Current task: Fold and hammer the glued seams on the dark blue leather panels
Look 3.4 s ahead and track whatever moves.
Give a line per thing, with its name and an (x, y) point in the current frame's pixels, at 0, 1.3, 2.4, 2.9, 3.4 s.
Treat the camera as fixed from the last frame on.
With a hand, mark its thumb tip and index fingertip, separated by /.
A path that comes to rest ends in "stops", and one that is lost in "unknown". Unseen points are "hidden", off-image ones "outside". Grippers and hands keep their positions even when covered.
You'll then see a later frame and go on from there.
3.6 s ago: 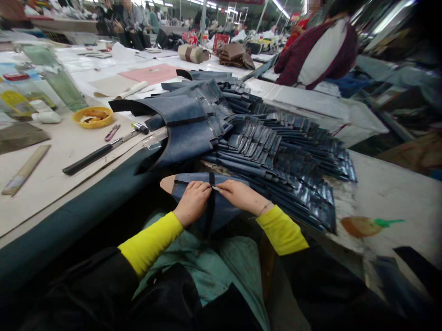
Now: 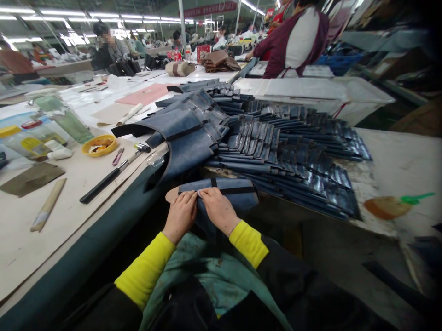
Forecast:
dark blue leather panel with black seams: (213, 202) (220, 209) (222, 206) stops
hammer with black grip: (116, 173) (116, 173) (156, 213) (169, 208) (192, 216)
left hand: (196, 203)/(198, 193) (151, 189)/(150, 178) (145, 233)/(146, 236) (160, 237)/(163, 235) (185, 230)/(185, 233)
right hand: (205, 199)/(198, 193) (229, 203)/(222, 195) (234, 209)/(228, 199) stops

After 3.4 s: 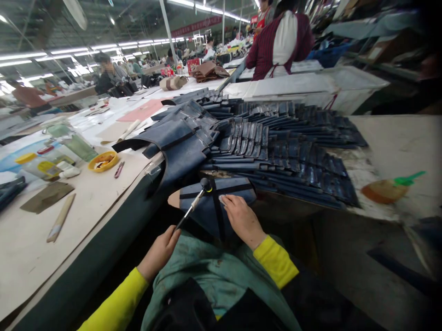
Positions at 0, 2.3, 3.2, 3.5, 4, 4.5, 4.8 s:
hammer with black grip: (185, 217) (210, 202) (203, 208) (192, 218) (165, 210) (88, 207) (103, 198)
left hand: (178, 231)/(180, 234) (205, 214)/(204, 220) (194, 226)/(195, 226) (180, 233)/(181, 235) (158, 225)/(159, 225) (88, 217)/(83, 218) (101, 207)/(96, 205)
right hand: (226, 207)/(221, 198) (233, 211)/(227, 201) (234, 211)/(228, 201) (233, 210)/(227, 201) (229, 206)/(225, 194) (207, 201)/(208, 197) (206, 200)/(209, 199)

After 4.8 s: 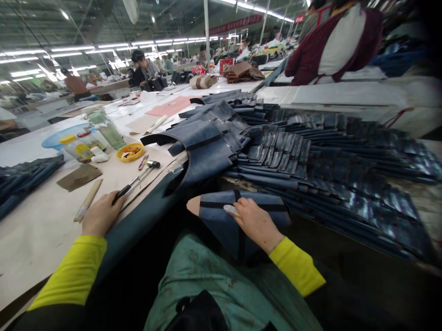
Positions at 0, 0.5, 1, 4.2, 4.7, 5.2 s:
dark blue leather panel with black seams: (239, 221) (237, 218) (236, 219) outside hidden hidden
stack of dark blue leather panels: (200, 146) (200, 146) (200, 146) (204, 143) (198, 138) (202, 136)
left hand: (125, 197)/(120, 193) (139, 179)/(134, 172) (150, 170)/(147, 166) (192, 137)/(190, 137) (212, 158)/(211, 160) (193, 128)/(191, 132)
right hand: (231, 212)/(234, 212) (231, 214)/(229, 206) (270, 212)/(266, 205) unknown

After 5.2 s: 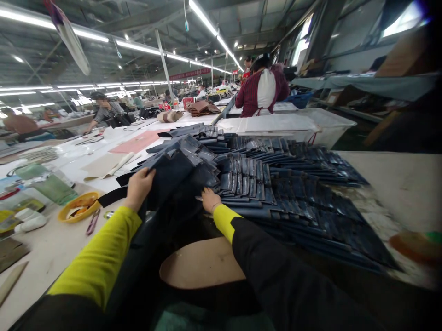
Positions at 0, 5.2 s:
stack of dark blue leather panels: (169, 177) (178, 185)
left hand: (156, 172)/(156, 175) (184, 263)/(185, 248)
right hand: (203, 198)/(199, 193) (265, 241)/(256, 239)

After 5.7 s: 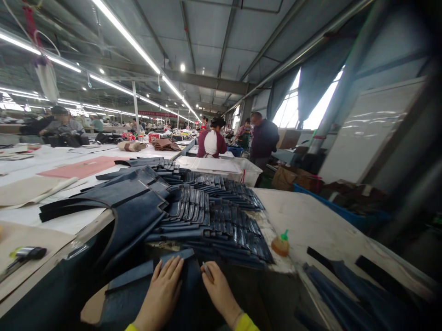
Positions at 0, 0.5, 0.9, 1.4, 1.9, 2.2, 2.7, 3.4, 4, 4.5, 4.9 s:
dark blue leather panel with black seams: (152, 292) (151, 297) (150, 293) (154, 287) (153, 289) (149, 290) (146, 295) (152, 305) (153, 302) (152, 297) (151, 297)
left hand: (175, 280)/(185, 261) (173, 282)/(185, 266) (182, 273)/(187, 269) (195, 274)/(193, 260) (188, 278)/(190, 265) (183, 281)/(186, 266) (162, 288)/(166, 271) (143, 306)/(148, 282) (149, 292)/(154, 287) (149, 296)/(156, 282) (149, 295)/(155, 281)
right hand: (206, 273)/(201, 271) (207, 283)/(199, 273) (204, 288)/(199, 272) (211, 275)/(207, 260) (197, 269)/(191, 261) (190, 270)/(185, 262) (171, 281)/(167, 270) (164, 285)/(159, 277) (162, 283)/(156, 281) (160, 277)/(152, 274) (161, 274)/(153, 268)

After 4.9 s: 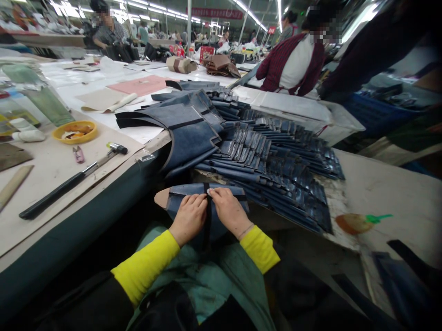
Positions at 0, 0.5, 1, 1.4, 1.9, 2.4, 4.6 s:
dark blue leather panel with black seams: (207, 211) (208, 212) (205, 213) (203, 211) (200, 209) (204, 208) (199, 200)
left hand: (205, 209)/(210, 202) (207, 210)/(210, 201) (199, 211)/(202, 200) (191, 209)/(194, 198) (174, 208)/(175, 196) (169, 207)/(169, 190) unknown
right hand: (216, 199)/(208, 191) (225, 199)/(219, 193) (214, 204)/(208, 196) (199, 203)/(194, 197) (180, 202)/(178, 198) (172, 203)/(171, 200) (364, 328)/(351, 298)

